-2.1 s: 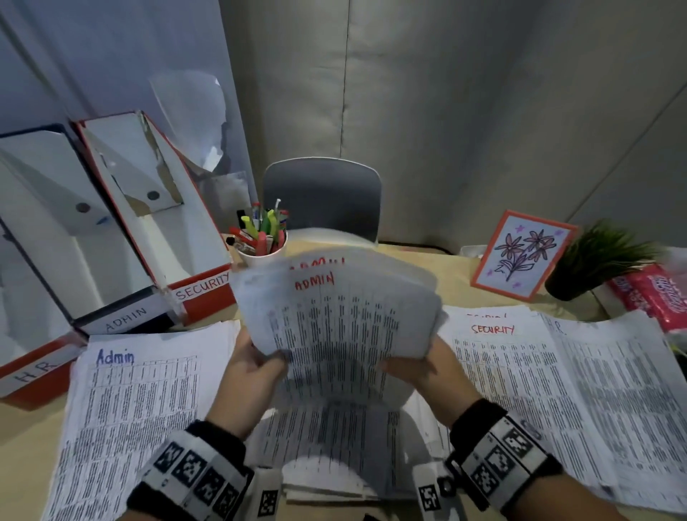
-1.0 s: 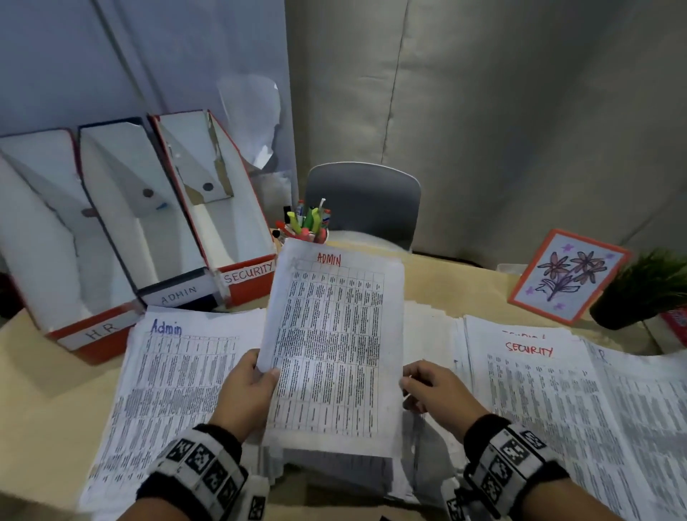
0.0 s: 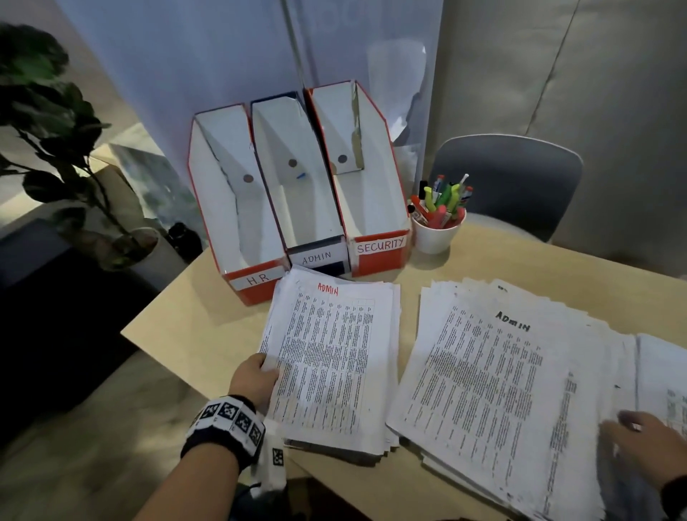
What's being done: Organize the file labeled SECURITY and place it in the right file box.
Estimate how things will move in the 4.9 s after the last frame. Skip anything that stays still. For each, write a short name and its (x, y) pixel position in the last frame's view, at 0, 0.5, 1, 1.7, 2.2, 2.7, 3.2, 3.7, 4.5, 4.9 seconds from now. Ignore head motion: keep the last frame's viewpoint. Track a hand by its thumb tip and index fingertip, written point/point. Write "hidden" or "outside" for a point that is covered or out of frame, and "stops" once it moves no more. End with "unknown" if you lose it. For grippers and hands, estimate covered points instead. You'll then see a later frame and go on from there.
paper stack with red ADMIN heading: (325, 360) (348, 347) stops
sheet with black ADMIN heading: (478, 387) (478, 387) (478, 387) (559, 391) (530, 403) (492, 414) (482, 454) (487, 463) (504, 457) (506, 428)
sheet with red SECURITY heading: hidden hidden hidden (460, 388) (460, 388) (460, 388) (460, 388) (460, 388) (529, 385) (513, 324)
left hand: (274, 370)/(275, 363) (339, 342)/(340, 324) (435, 370)/(426, 349) (436, 375)/(419, 355) (421, 373)/(424, 366) (445, 394)/(443, 392) (435, 394)/(442, 394) (433, 355)/(440, 370) (473, 385)/(443, 369) (432, 373)/(435, 382)
right hand: (602, 431)/(616, 432) (602, 408)/(615, 408) (558, 408)/(589, 436) (652, 437)/(637, 431) (606, 434)/(593, 425) (557, 446)/(558, 433) (567, 449)/(567, 437) (572, 451)/(574, 445) (562, 441)/(570, 441) (580, 448)/(575, 445)

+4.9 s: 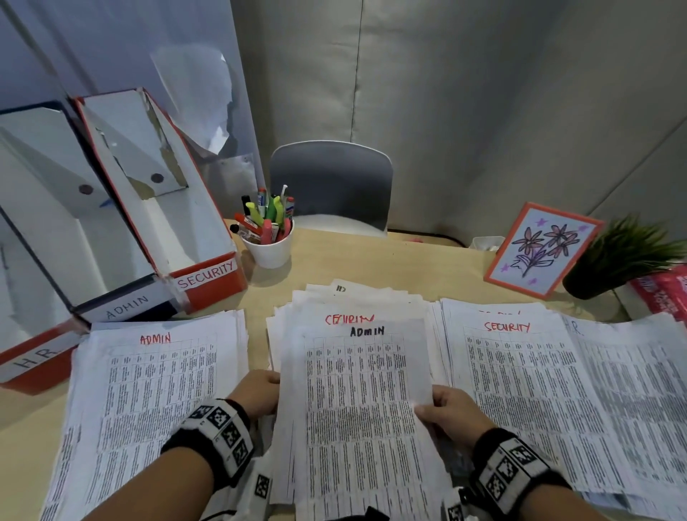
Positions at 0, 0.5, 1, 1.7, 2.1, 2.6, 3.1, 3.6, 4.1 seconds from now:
sheet with black ADMIN heading: (362, 419) (361, 425) (362, 420) (372, 421) (369, 461) (382, 425) (342, 416) stops
sheet with red SECURITY heading: (343, 324) (340, 328) (340, 323) (261, 339) (220, 329) (273, 334) (356, 392) (418, 384) (512, 393)
left hand: (287, 394)/(289, 404) (286, 386)/(288, 401) (299, 378)/(286, 364) (220, 357)/(227, 358) (198, 373)/(207, 368) (227, 370)/(238, 367) (302, 394)/(308, 388) (306, 411)/(278, 381) (301, 410)/(275, 384)
right hand: (415, 413)/(412, 412) (421, 424)/(406, 408) (420, 416)/(411, 390) (435, 410)/(429, 403) (418, 413)/(422, 409) (427, 408)/(432, 393) (404, 383)/(414, 405) (472, 380)/(471, 376) (573, 389)/(580, 382)

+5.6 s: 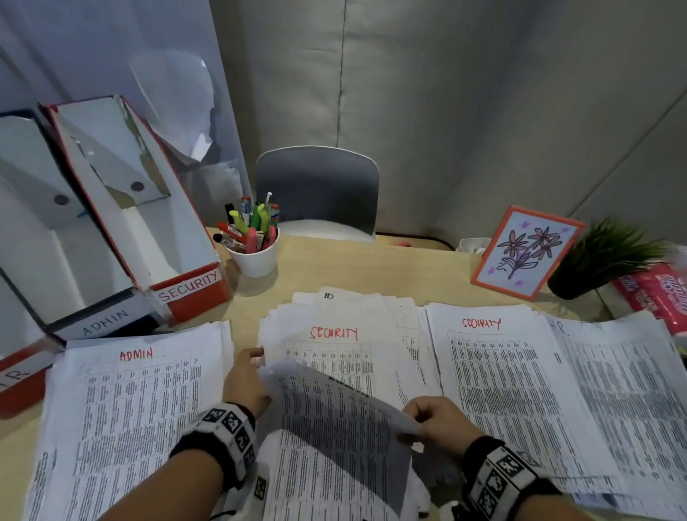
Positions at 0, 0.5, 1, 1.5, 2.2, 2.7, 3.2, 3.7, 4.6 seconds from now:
sheet with black ADMIN heading: (335, 446) (333, 452) (329, 451) (331, 455) (321, 451) (325, 458) (347, 426) (302, 419) (154, 431)
paper bunch with large red SECURITY heading: (343, 365) (327, 372) (320, 372) (353, 383) (323, 378) (352, 397) (371, 423) (387, 444) (351, 433)
left hand: (269, 384)/(264, 356) (278, 393)/(285, 388) (260, 408)/(270, 393) (268, 428)/(278, 418) (244, 403)/(245, 374) (271, 414)/(279, 394) (285, 385)/(295, 400) (257, 397)/(258, 407) (91, 426)/(72, 423)
right hand: (407, 440)/(408, 433) (417, 428)/(410, 423) (392, 415)/(404, 413) (394, 411)/(411, 407) (388, 434)/(397, 425) (386, 433)/(396, 424) (404, 416)/(396, 406) (411, 418)/(403, 405) (419, 380)/(418, 374)

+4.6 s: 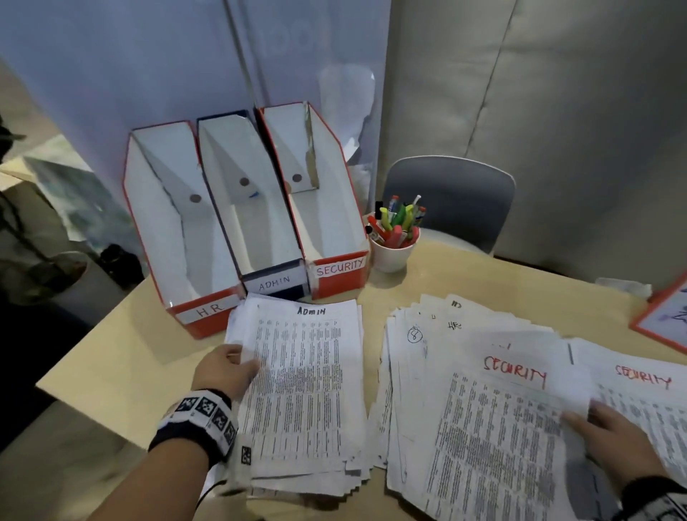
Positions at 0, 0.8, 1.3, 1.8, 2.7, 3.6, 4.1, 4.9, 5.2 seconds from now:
sheet with black ADMIN heading: (301, 381) (323, 371) stops
paper bunch with large red SECURITY heading: (499, 440) (503, 433) (505, 439) (500, 443) (497, 432) (508, 341) (669, 433) (681, 475) outside
left hand: (259, 361)/(244, 355) (450, 393)/(434, 395) (422, 375)/(424, 382) (411, 364)/(412, 359) (412, 335)/(440, 357) (435, 343)/(436, 326) (389, 360)/(385, 349) (392, 375)/(387, 367) (400, 377)/(394, 363)
right hand: (562, 416)/(560, 409) (573, 403)/(566, 420) (556, 436)/(552, 419) (557, 446)/(560, 415) (550, 402)/(546, 388) (561, 370)/(546, 360) outside outside (536, 401)/(543, 394)

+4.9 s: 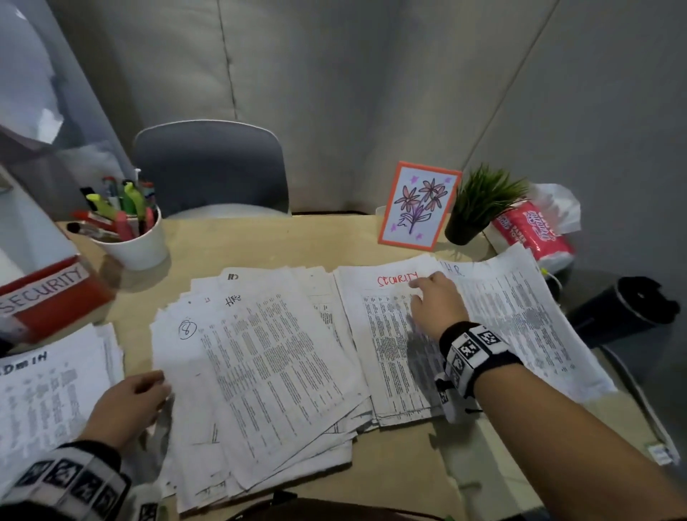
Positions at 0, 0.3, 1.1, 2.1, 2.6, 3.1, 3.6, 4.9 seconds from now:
HR paper bunch with circled 4: (268, 365) (268, 365) (306, 329) (254, 374) (290, 425) (294, 427) (250, 402) (280, 417)
left hand: (171, 385)/(167, 379) (178, 383)/(170, 370) (178, 414)/(162, 375) (190, 407)/(202, 390) (171, 408)/(182, 384) (178, 378)/(162, 370) (171, 395)/(169, 407) (172, 380)/(176, 375)
right hand: (418, 294)/(413, 281) (312, 338)/(320, 328) (352, 345)/(346, 340) (307, 381)/(302, 366) (308, 387)/(308, 378) (388, 444)/(388, 429) (301, 375)/(292, 356) (317, 371)/(321, 370)

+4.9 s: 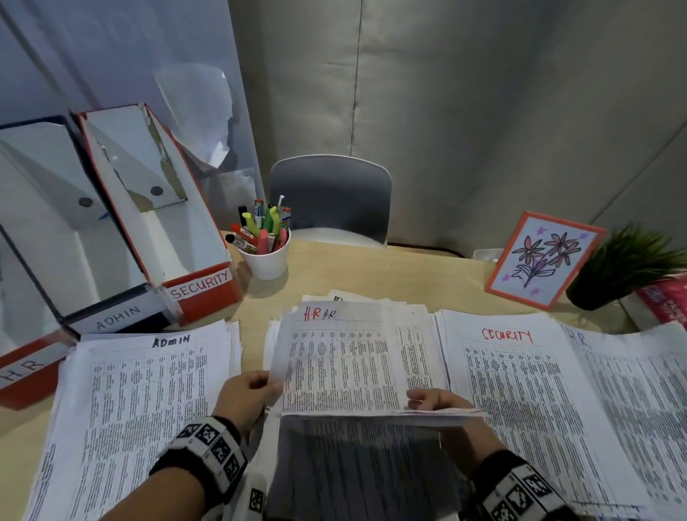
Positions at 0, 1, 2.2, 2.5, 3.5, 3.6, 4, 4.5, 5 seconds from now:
HR paper bunch with circled 4: (365, 451) (346, 371) hidden hidden hidden (659, 411) stops
HR sheet with circled number and corner mark: hidden hidden (346, 383) (346, 383) (346, 383) (346, 383) (346, 383) (334, 388) (326, 404)
left hand: (281, 385)/(284, 382) (295, 359)/(291, 372) unknown
right hand: (417, 417)/(421, 417) (400, 367)/(400, 348) unknown

